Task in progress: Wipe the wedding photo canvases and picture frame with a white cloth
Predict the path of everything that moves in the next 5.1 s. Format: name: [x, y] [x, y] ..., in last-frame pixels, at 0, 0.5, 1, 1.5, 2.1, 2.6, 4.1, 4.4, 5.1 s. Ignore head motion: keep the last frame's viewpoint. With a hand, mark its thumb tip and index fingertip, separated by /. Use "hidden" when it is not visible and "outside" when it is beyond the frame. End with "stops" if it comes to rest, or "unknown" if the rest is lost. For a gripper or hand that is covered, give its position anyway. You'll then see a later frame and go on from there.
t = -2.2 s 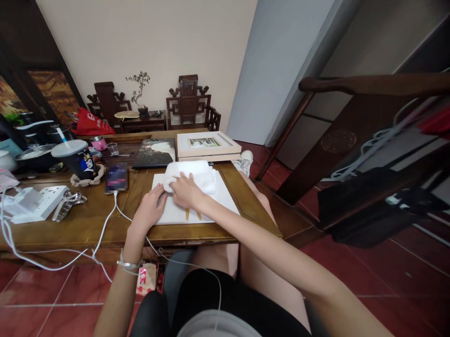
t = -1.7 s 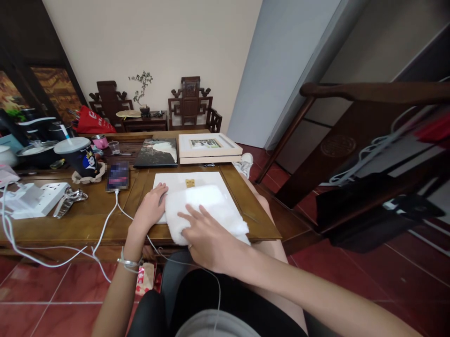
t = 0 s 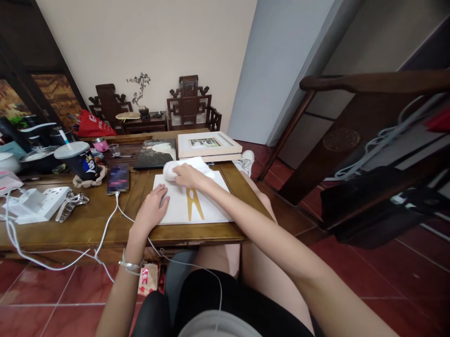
white cloth: [188, 169] [235, 192] [219, 172] [237, 203] [216, 170] [228, 193] [213, 193] [212, 170] [183, 170]
right hand: [178, 178]/[177, 180] [238, 213]/[232, 219] [218, 185]/[214, 190] [239, 232]/[229, 236] [216, 182]/[212, 187] [234, 214]/[229, 220] [212, 215]/[202, 216] [199, 180]/[196, 182] [174, 179]/[174, 181]

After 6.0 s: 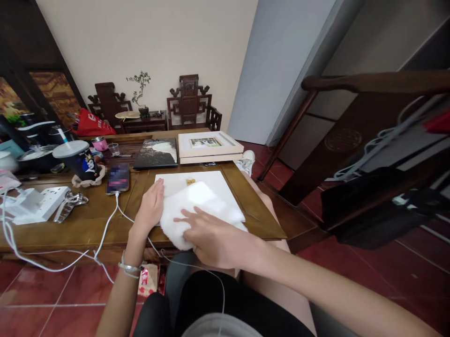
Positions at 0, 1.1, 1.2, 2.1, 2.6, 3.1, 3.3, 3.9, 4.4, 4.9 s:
white cloth: [197, 210] [221, 202] [226, 195] [244, 198] [216, 189] [275, 194] [257, 210] [240, 184] [233, 202] [225, 199]
white wedding photo canvas with gold stand: [193, 189] [193, 189] [193, 189] [195, 194] [182, 184] [225, 180] [212, 201] [165, 208] [149, 188] [138, 145]
left hand: [162, 186]/[165, 180] [165, 196]/[169, 189] [166, 195]/[170, 189] [159, 184]/[162, 183] [125, 177]/[143, 158] [180, 216]/[187, 203] [192, 216]/[195, 207] [156, 224]/[157, 215] [142, 202]/[140, 193] [143, 148]/[143, 143]
right hand: [196, 242]/[189, 246] [228, 228]/[218, 233] [231, 218]/[222, 224] [246, 219]/[236, 223] [209, 215]/[204, 221] [252, 166]/[239, 168] [232, 179]/[222, 184] [246, 198]/[245, 209] [240, 227]/[242, 232] [174, 155]/[154, 147]

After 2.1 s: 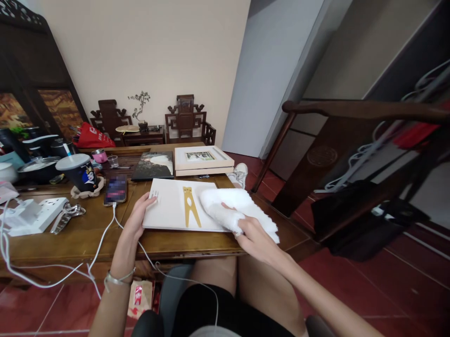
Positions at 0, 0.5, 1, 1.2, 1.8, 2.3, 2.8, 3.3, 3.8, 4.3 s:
white cloth: [236, 210] [208, 201] [259, 206] [245, 221] [232, 197] [223, 213] [214, 209] stops
white wedding photo canvas with gold stand: [188, 205] [176, 195] [212, 192] [201, 211] [161, 217] [148, 199] [139, 160] [148, 140] [158, 137] [149, 139]
dark wedding photo canvas: [153, 165] [153, 165] [153, 165] [153, 165] [153, 165] [153, 165] [153, 165] [153, 167] [152, 170] [143, 197]
left hand: [156, 196]/[159, 195] [127, 189]/[143, 172] [175, 225]/[182, 214] [186, 226]/[190, 218] [153, 235]/[154, 226] [140, 213]/[139, 204] [144, 163]/[144, 158] [156, 176]/[153, 174] [150, 175]/[148, 174] [142, 211]/[135, 208]
right hand: [238, 230]/[229, 234] [202, 225]/[198, 231] [240, 180]/[229, 182] [223, 192]/[215, 196] [238, 210]/[238, 221] [230, 237]/[232, 241] [171, 168]/[153, 162] [184, 153]/[165, 141] [190, 150]/[172, 138] [185, 153]/[164, 139]

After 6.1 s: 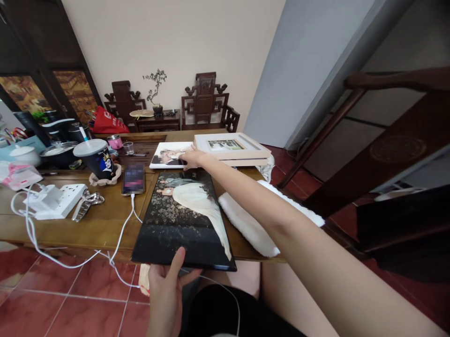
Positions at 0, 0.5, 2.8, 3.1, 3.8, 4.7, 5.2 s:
white cloth: [271, 213] [271, 213] [270, 189] [260, 181] [254, 177] [258, 173] [304, 237]
dark wedding photo canvas: [184, 216] [183, 215] [237, 213] stops
left hand: [184, 247]/[174, 239] [184, 246]/[172, 238] [186, 200]/[175, 185] [187, 201]/[189, 190] [183, 197]/[181, 185] stops
right hand: [184, 169]/[180, 159] [281, 234]/[274, 226] [277, 212]/[244, 204] [264, 200]/[235, 194] [260, 196]/[234, 190] [261, 188]/[237, 185] [316, 266]/[276, 263]

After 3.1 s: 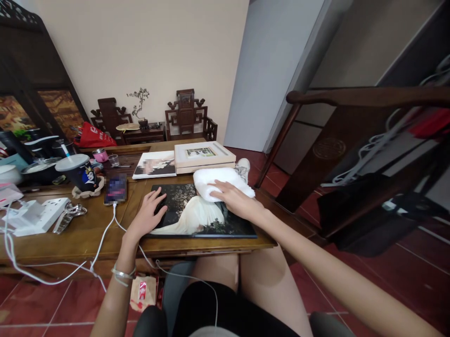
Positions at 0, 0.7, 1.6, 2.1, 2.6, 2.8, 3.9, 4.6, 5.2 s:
white cloth: [221, 183] [216, 180] [219, 176] [244, 221] [223, 179] [231, 193] [234, 204] [221, 180] [240, 220]
right hand: [231, 199]/[208, 196] [227, 196]/[207, 193] [228, 189]/[210, 188] [266, 248]/[237, 251] [235, 193]/[217, 191] [247, 213]/[223, 209] [252, 229]/[223, 223] [229, 196]/[211, 192] [260, 252]/[232, 249]

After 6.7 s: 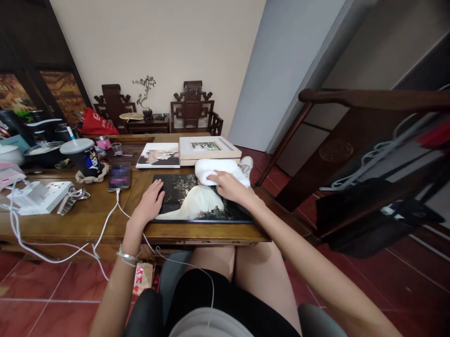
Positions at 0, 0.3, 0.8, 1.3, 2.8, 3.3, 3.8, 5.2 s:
white cloth: [221, 171] [230, 194] [208, 181] [209, 200] [189, 176] [207, 209] [188, 191] [223, 171]
left hand: [164, 192]/[166, 183] [164, 192]/[165, 183] [164, 192]/[165, 183] [164, 192]/[164, 181] [163, 192]/[165, 182] [163, 192]/[165, 183] [161, 183]/[164, 176] [167, 192]/[168, 185]
right hand: [223, 186]/[207, 184] [236, 219]/[214, 212] [214, 197]/[195, 195] [216, 226]/[194, 223] [186, 189]/[172, 185] [218, 237]/[193, 233] [187, 212]/[170, 211] [230, 183]/[216, 184]

